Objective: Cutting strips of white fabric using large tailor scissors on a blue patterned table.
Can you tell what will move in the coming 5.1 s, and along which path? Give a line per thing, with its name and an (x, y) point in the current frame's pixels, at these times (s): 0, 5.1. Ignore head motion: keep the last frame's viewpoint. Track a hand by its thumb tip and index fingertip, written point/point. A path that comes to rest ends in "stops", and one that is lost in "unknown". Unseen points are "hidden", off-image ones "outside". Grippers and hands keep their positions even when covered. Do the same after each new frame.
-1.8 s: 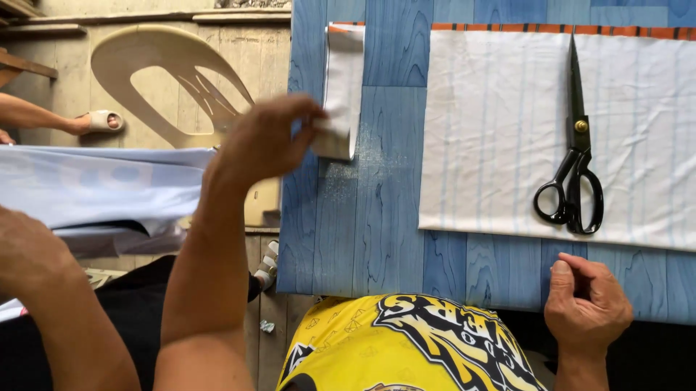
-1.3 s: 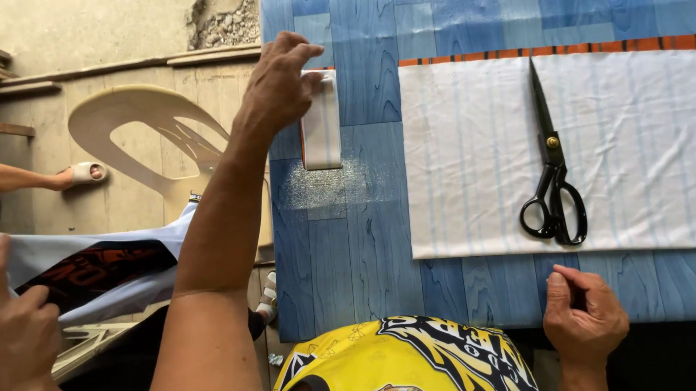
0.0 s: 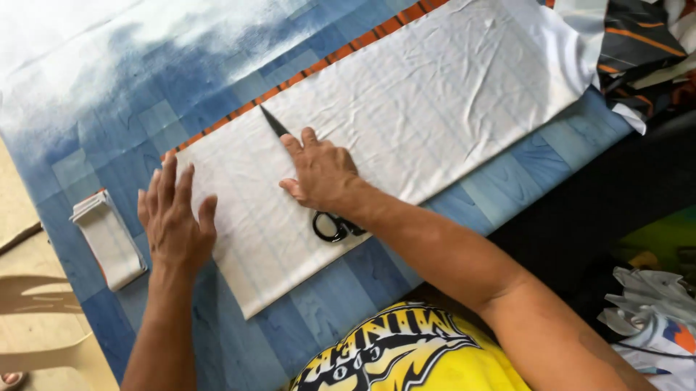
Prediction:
large white fabric with orange edge: (386, 141) (412, 206)
left hand: (212, 198)/(190, 165) (194, 187)/(168, 166)

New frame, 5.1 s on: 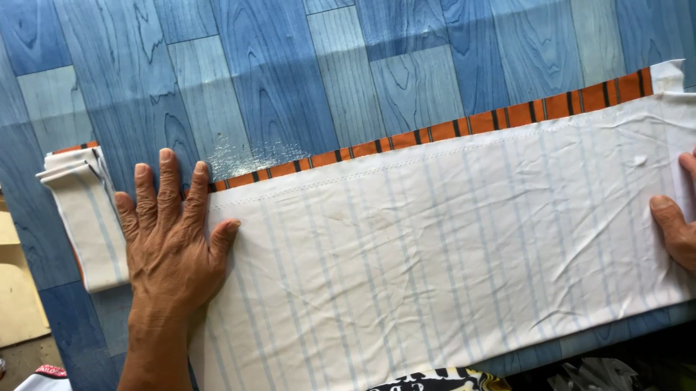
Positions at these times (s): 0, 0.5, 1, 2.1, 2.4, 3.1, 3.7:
large white fabric with orange edge: (446, 250) (443, 232) (470, 223) (500, 231) (498, 232) (490, 227) (512, 225)

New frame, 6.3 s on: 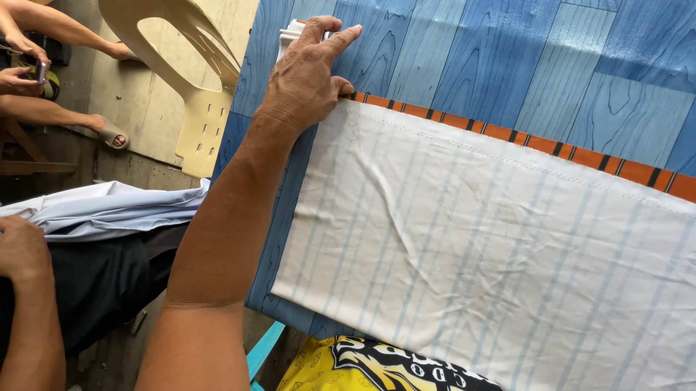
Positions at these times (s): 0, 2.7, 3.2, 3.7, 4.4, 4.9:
large white fabric with orange edge: (500, 250) (427, 262) stops
left hand: (351, 89)/(355, 27) (240, 162)/(226, 136) (245, 158)/(229, 115) (267, 176)/(256, 136) (268, 235)/(273, 225) (268, 245)/(277, 229)

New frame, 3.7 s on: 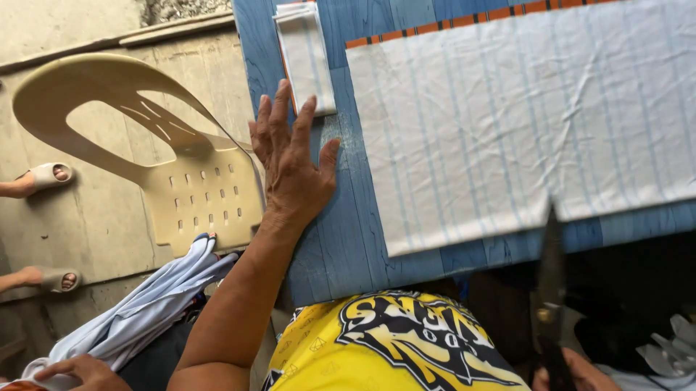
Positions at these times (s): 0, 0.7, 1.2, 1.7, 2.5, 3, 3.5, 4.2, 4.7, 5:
large black tailor scissors: (549, 310) (471, 361) (468, 359) (466, 356) (446, 341) (442, 334) (441, 334) (439, 319) (437, 304) (436, 304)
left hand: (334, 140)/(314, 101) (376, 182)/(375, 169) (380, 192)/(380, 173) (397, 218)/(392, 173) (404, 238)/(399, 186) (403, 239)/(397, 187) (403, 237)/(396, 184) (402, 237)/(395, 181) (402, 232)/(396, 178) (402, 228)/(395, 177)
right hand: (566, 383)/(540, 366) outside unknown

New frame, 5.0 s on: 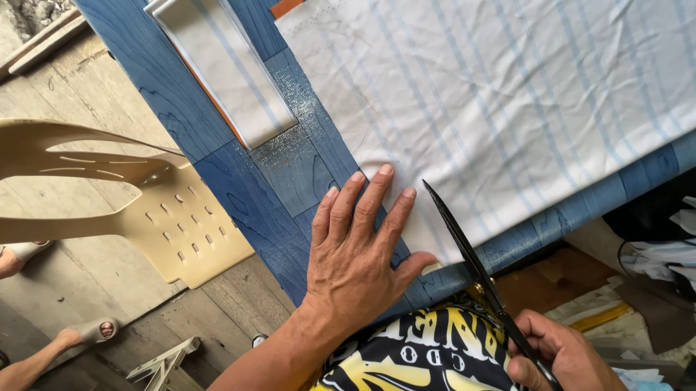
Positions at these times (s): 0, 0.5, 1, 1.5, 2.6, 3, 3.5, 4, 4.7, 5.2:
large black tailor scissors: (486, 289) (480, 272) (476, 268) (471, 251) (466, 234) (461, 223) (453, 205) (452, 199) (442, 182) (435, 182)
left hand: (439, 255)/(410, 193) (435, 251)/(409, 192) (433, 253)/(408, 194) (430, 256)/(408, 193) (426, 261)/(406, 195) (425, 259)/(406, 195) (426, 257)/(405, 194) (427, 259)/(404, 195) (418, 255)/(399, 195) (251, 57)/outside
right hand: (504, 350)/(513, 353) (502, 335)/(497, 327) (494, 324)/(492, 328) (490, 309)/(491, 312) (473, 287)/(484, 297) (478, 275)/(480, 290) (472, 259)/(469, 279) (468, 249)/(468, 274) (452, 235)/(465, 257) (450, 230)/(467, 258)

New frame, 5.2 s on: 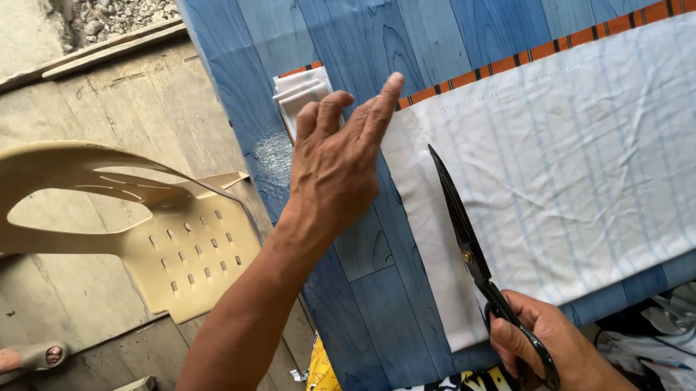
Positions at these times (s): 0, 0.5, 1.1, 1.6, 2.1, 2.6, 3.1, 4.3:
large black tailor scissors: (476, 266) (481, 261) (479, 252) (474, 247) (476, 246) (471, 223) (471, 218) (487, 228)
left hand: (346, 142)/(393, 81) (345, 133)/(390, 83) (412, 160)/(385, 82) (419, 157)/(387, 85) (419, 161)/(385, 85) (408, 157)/(386, 83) (413, 158)/(387, 82) (417, 167)/(390, 85)
right hand: (491, 313)/(500, 340) (492, 315)/(498, 334) (498, 304)/(498, 328) (490, 300)/(492, 322) (491, 299)/(499, 321) (485, 276)/(489, 297) (482, 273)/(495, 296) (511, 296)/(510, 309)

